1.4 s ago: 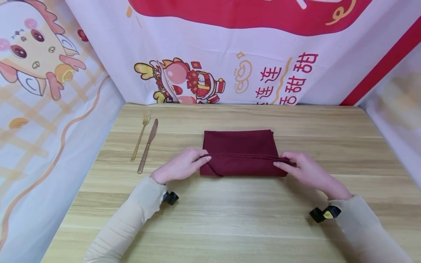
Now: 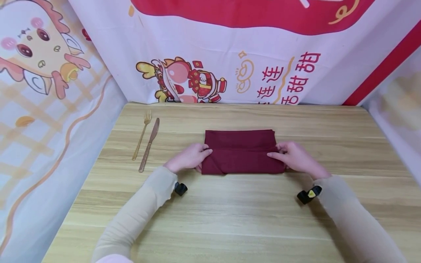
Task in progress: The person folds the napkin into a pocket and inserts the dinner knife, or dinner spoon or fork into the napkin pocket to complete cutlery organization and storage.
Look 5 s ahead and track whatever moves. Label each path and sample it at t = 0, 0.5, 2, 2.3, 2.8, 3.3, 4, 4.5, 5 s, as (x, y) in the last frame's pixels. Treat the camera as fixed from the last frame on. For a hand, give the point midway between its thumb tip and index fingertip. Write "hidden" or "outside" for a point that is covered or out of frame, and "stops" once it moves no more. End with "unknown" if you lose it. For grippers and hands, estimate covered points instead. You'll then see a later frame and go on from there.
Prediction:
left hand: (208, 155) (206, 151) (210, 160) (209, 160) (210, 157) (210, 135) (212, 116) (212, 129) (212, 135)
right hand: (269, 156) (268, 155) (270, 158) (269, 159) (269, 158) (269, 140) (264, 124) (260, 133) (261, 134)

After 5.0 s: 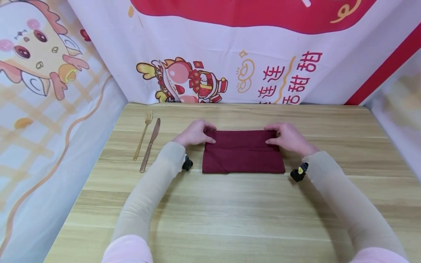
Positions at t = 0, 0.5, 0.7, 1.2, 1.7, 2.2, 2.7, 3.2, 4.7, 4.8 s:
burgundy cloth napkin: (243, 152) (243, 151) (243, 151) (242, 152) (242, 149) (242, 152) (241, 163) (243, 163) (247, 158) (247, 158)
left hand: (213, 135) (212, 136) (212, 138) (212, 139) (211, 134) (210, 139) (211, 159) (212, 162) (213, 160) (213, 158)
right hand: (262, 135) (261, 136) (263, 140) (265, 141) (266, 138) (268, 144) (268, 155) (270, 154) (274, 167) (273, 167)

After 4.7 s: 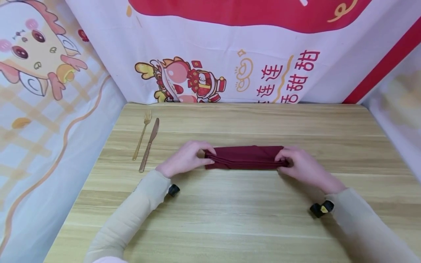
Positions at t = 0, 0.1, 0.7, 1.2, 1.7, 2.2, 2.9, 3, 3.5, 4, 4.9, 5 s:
burgundy cloth napkin: (246, 157) (246, 156) (246, 158) (241, 157) (257, 151) (260, 152) (237, 162) (237, 162) (237, 162) (238, 165) (241, 166) (241, 166)
left hand: (212, 159) (212, 158) (211, 162) (209, 156) (213, 155) (215, 148) (211, 159) (212, 159) (209, 159) (207, 159) (207, 162) (206, 163)
right hand: (273, 166) (272, 165) (272, 167) (242, 159) (219, 160) (220, 154) (224, 150) (224, 150) (224, 150) (220, 158) (212, 159) (212, 160)

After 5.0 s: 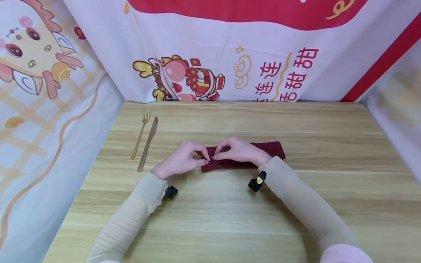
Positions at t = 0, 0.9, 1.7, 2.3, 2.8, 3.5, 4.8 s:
burgundy cloth napkin: (241, 164) (253, 149) (241, 157) (248, 155) (247, 157) (247, 158) (245, 154)
left hand: (206, 161) (205, 163) (214, 156) (227, 162) (226, 163) (222, 166) (227, 163)
right hand: (211, 158) (211, 160) (241, 154) (269, 156) (271, 158) (272, 165) (269, 165)

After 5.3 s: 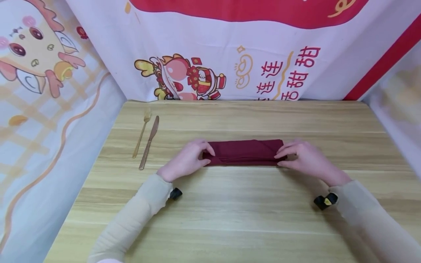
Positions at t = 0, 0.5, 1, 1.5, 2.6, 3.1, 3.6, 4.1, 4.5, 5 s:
burgundy cloth napkin: (245, 153) (245, 152) (246, 152) (247, 152) (250, 155) (246, 154) (246, 154) (247, 149) (248, 140) (244, 142)
left hand: (210, 158) (213, 163) (212, 160) (233, 157) (234, 161) (214, 159) (211, 159) (210, 150) (208, 136) (205, 127)
right hand: (273, 162) (271, 160) (272, 161) (280, 157) (274, 167) (272, 164) (275, 166) (278, 155) (282, 142) (279, 133)

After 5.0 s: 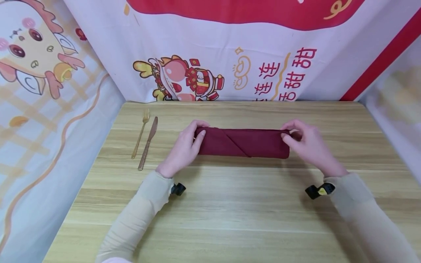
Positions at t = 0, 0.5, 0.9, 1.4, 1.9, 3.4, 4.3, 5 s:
burgundy cloth napkin: (243, 142) (240, 147) (237, 150) (237, 150) (238, 150) (237, 150) (238, 148) (246, 147)
left hand: (204, 128) (202, 130) (201, 134) (195, 147) (197, 157) (215, 165) (226, 175) (241, 188)
right hand: (277, 133) (267, 134) (263, 137) (272, 141) (271, 152) (255, 155) (251, 142) (247, 136)

